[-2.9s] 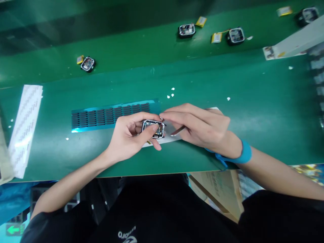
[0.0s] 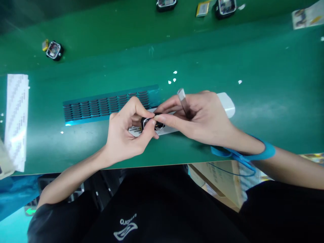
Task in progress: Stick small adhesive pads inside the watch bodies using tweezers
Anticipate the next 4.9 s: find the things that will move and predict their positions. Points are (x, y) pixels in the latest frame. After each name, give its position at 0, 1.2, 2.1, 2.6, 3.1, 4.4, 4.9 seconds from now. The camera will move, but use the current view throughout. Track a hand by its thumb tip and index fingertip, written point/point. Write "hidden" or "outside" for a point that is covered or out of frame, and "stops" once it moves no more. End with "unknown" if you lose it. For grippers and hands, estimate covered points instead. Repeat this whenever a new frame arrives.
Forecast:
metal tweezers: hidden (186, 85) (209, 76) (199, 80) (196, 81) hidden (216, 101)
open watch body with battery: (152, 124) (150, 124) (157, 118) (159, 121) (160, 123) (152, 115) (106, 68)
left hand: (158, 120)/(148, 120) (150, 125)/(152, 121) (164, 131)/(172, 108) (165, 134)/(171, 112) (164, 135)/(172, 114) (149, 116)/(156, 115) (69, 77)/(130, 78)

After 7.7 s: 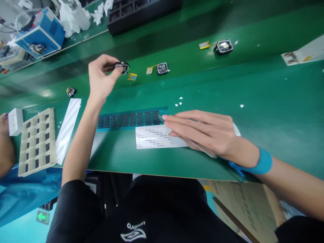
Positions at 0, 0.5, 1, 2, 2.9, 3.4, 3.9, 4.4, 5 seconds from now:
metal tweezers: (188, 138) (181, 132) (179, 135) (184, 125) (172, 141) (180, 116) (188, 111) (184, 112) (194, 104)
open watch body with battery: (103, 85) (89, 89) stops
open watch body with battery: (122, 68) (163, 128) (160, 125) (162, 127) (161, 130) (163, 134) (164, 141) (164, 142) (171, 137)
left hand: (130, 66)/(119, 66) (172, 134)/(160, 136) (165, 128)/(165, 131) (166, 127)/(169, 124) (164, 127)/(161, 128) (167, 133)/(167, 128) (160, 141)/(163, 144) (157, 140)/(162, 141) (171, 145)/(177, 133)
right hand: (171, 131)/(164, 128) (170, 124)/(169, 117) (175, 124)/(165, 124) (179, 116)/(173, 116) (176, 129)/(164, 126) (164, 128)/(166, 132) (176, 110)/(176, 129) (170, 120)/(176, 129) (180, 106)/(180, 120)

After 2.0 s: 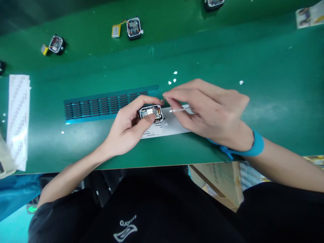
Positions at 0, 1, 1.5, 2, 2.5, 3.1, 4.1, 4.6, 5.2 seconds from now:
metal tweezers: (180, 109) (164, 130) (176, 97) (187, 89) (181, 92) (209, 76) (227, 87) (179, 88) (196, 85)
open watch body with battery: (151, 113) (150, 117) (154, 122) (154, 130) (154, 130) (162, 124) (159, 127) (137, 103) (142, 106)
left hand: (157, 114)/(161, 110) (154, 114)/(150, 114) (158, 121)/(158, 115) (150, 131)/(153, 133) (145, 129)/(151, 129) (164, 136)/(171, 121) (162, 128)/(171, 125) (132, 104)/(141, 102) (140, 100)/(151, 104)
right hand: (173, 98)/(166, 99) (169, 115)/(153, 111) (155, 116)/(156, 119) (171, 89)/(169, 114) (162, 104)/(168, 115) (185, 82)/(179, 106) (189, 87)/(179, 111) (162, 92)/(152, 95) (176, 78)/(161, 68)

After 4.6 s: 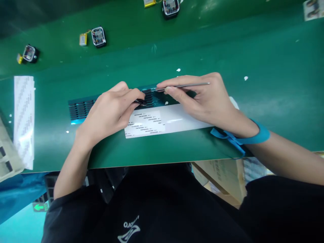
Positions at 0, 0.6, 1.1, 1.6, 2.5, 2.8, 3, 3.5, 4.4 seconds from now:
metal tweezers: (182, 86) (201, 82) (191, 122) (179, 125) (181, 124) (184, 123) (184, 122) (188, 124) (185, 101)
open watch body with battery: (140, 102) (147, 105) (136, 88) (132, 88) (137, 88) (136, 89) (137, 89) (104, 41) (75, 44)
open watch body with battery: (98, 36) (98, 36) (98, 36) (98, 36) (98, 36) (98, 36) (98, 36) (98, 36) (154, 98)
left hand: (135, 103)/(144, 101) (144, 99)/(155, 102) (138, 88)/(136, 91) (137, 92)/(125, 100) (146, 88)/(132, 97) (148, 88)/(130, 99) (146, 88)/(131, 98) (112, 49)/(99, 40) (170, 92)/(157, 85)
right hand: (166, 91)/(155, 94) (180, 76)/(166, 66) (179, 116)/(155, 117) (167, 115)/(153, 120) (170, 126)/(152, 115) (169, 115)/(151, 112) (169, 112)/(151, 110) (174, 109)/(157, 104) (170, 99)/(164, 92)

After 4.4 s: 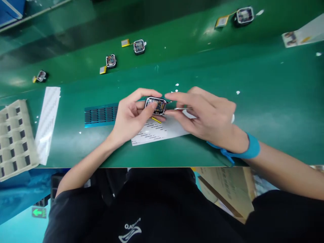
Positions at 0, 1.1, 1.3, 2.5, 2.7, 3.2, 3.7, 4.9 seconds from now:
metal tweezers: (181, 109) (178, 129) (182, 122) (172, 126) (174, 126) (177, 133) (190, 104) (188, 92)
open watch body with battery: (156, 106) (154, 110) (152, 109) (156, 118) (155, 116) (156, 120) (157, 120) (156, 133)
left hand: (167, 101)/(159, 96) (157, 111)/(158, 107) (163, 106)/(154, 104) (160, 114)/(156, 110) (159, 114)/(155, 110) (161, 117)/(154, 120) (164, 124)/(162, 116) (154, 131)/(161, 131)
right hand: (169, 107)/(164, 102) (169, 114)/(157, 112) (164, 110)/(159, 107) (179, 109)/(159, 108) (179, 110)/(160, 111) (168, 118)/(156, 116) (167, 106)/(173, 125) (169, 109)/(176, 113)

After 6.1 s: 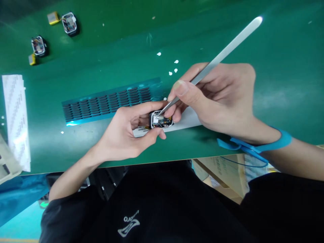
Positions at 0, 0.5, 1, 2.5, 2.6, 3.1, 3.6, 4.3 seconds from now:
metal tweezers: (210, 67) (211, 67) (193, 70) (181, 126) (179, 127) (182, 131) (186, 131) (192, 126)
open watch body with battery: (161, 119) (160, 119) (135, 102) (128, 84) (130, 86) (133, 90) (133, 84) (114, 62)
left hand: (162, 131)/(179, 113) (163, 124)/(179, 115) (134, 104)/(144, 100) (131, 87)/(119, 95) (133, 86)/(119, 96) (135, 90)/(121, 100) (139, 83)/(132, 90) (117, 65)/(105, 51)
right hand: (164, 84)/(176, 105) (162, 98)/(168, 107) (166, 78)/(159, 92) (160, 112)/(143, 109) (161, 112)/(139, 113) (163, 116)/(140, 117) (176, 121)/(156, 110) (173, 108)/(152, 97)

